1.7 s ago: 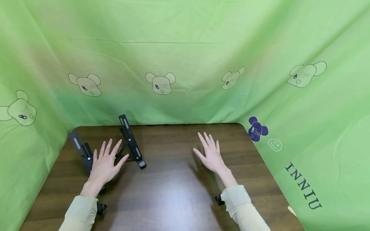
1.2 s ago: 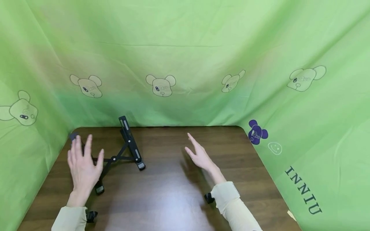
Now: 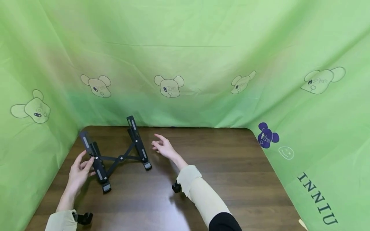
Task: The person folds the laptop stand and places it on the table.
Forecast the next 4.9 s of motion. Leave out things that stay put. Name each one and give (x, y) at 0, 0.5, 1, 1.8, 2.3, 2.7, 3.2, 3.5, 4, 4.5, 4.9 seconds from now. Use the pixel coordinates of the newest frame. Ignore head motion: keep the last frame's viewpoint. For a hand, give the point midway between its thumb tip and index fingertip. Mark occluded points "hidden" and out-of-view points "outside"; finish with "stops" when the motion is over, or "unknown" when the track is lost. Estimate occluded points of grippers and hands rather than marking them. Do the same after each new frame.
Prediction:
black folding laptop stand: (121, 158) (122, 158) (127, 160) (135, 160) (143, 159) (150, 157) (156, 157) (160, 157) (164, 156) stops
left hand: (100, 153) (101, 155) (107, 154) (117, 151) (127, 149) (134, 146) (142, 146) (146, 146) (150, 144) (154, 144) (154, 145)
right hand: (164, 138) (155, 139) (158, 142) (166, 143) (174, 144) (181, 143) (188, 144) (191, 145) (196, 145) (199, 145) (199, 146)

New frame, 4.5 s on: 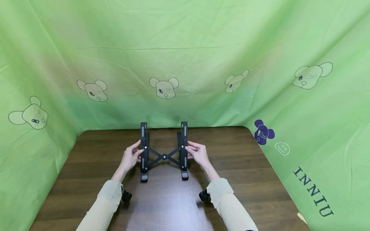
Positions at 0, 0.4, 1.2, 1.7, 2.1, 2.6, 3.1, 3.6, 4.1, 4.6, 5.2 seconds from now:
black folding laptop stand: (164, 157) (164, 157) (164, 157) (164, 156) (164, 156) (165, 156) (166, 155) (167, 154) (169, 151) (171, 150) (174, 148)
left hand: (152, 145) (152, 146) (152, 146) (153, 146) (154, 147) (155, 146) (156, 147) (159, 147) (162, 146) (167, 146) (172, 146)

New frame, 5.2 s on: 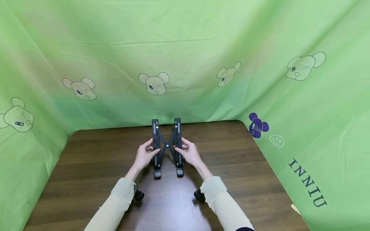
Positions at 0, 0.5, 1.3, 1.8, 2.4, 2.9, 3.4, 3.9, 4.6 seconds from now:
left hand: (166, 144) (170, 144) (173, 143) (175, 143) (178, 144) stops

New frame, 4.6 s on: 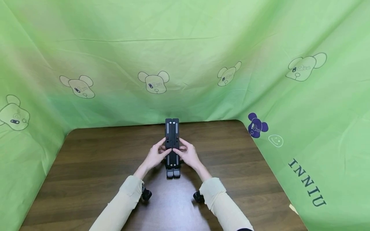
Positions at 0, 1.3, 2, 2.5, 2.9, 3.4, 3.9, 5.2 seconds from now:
left hand: (178, 143) (177, 163) (177, 169) (178, 165) (179, 165) (183, 165) (182, 166) (180, 160)
right hand: (186, 143) (188, 124) (187, 126) (188, 126) (188, 126) (188, 125) (190, 126) (191, 127)

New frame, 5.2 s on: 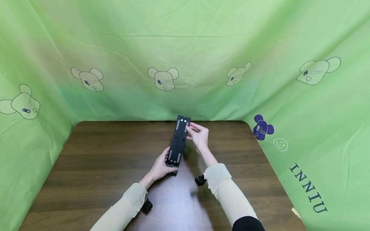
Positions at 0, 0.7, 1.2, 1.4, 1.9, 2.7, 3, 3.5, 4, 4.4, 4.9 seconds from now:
left hand: (184, 158) (183, 157) (176, 156) (171, 156) (170, 159) (167, 157) (165, 155) (164, 154) (166, 155) (166, 154) (163, 150)
right hand: (197, 125) (198, 126) (199, 127) (198, 126) (201, 123) (203, 125) (203, 126) (204, 128) (204, 128) (204, 130) (204, 135)

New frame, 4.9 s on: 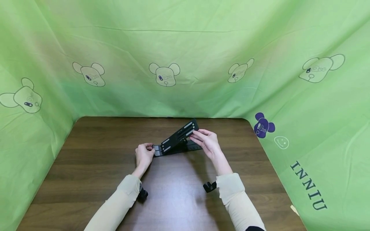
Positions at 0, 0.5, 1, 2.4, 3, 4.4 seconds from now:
left hand: (163, 146) (163, 143) (163, 143) (163, 146) (164, 143) (167, 138)
right hand: (205, 132) (204, 136) (203, 136) (210, 150) (209, 153) (203, 159)

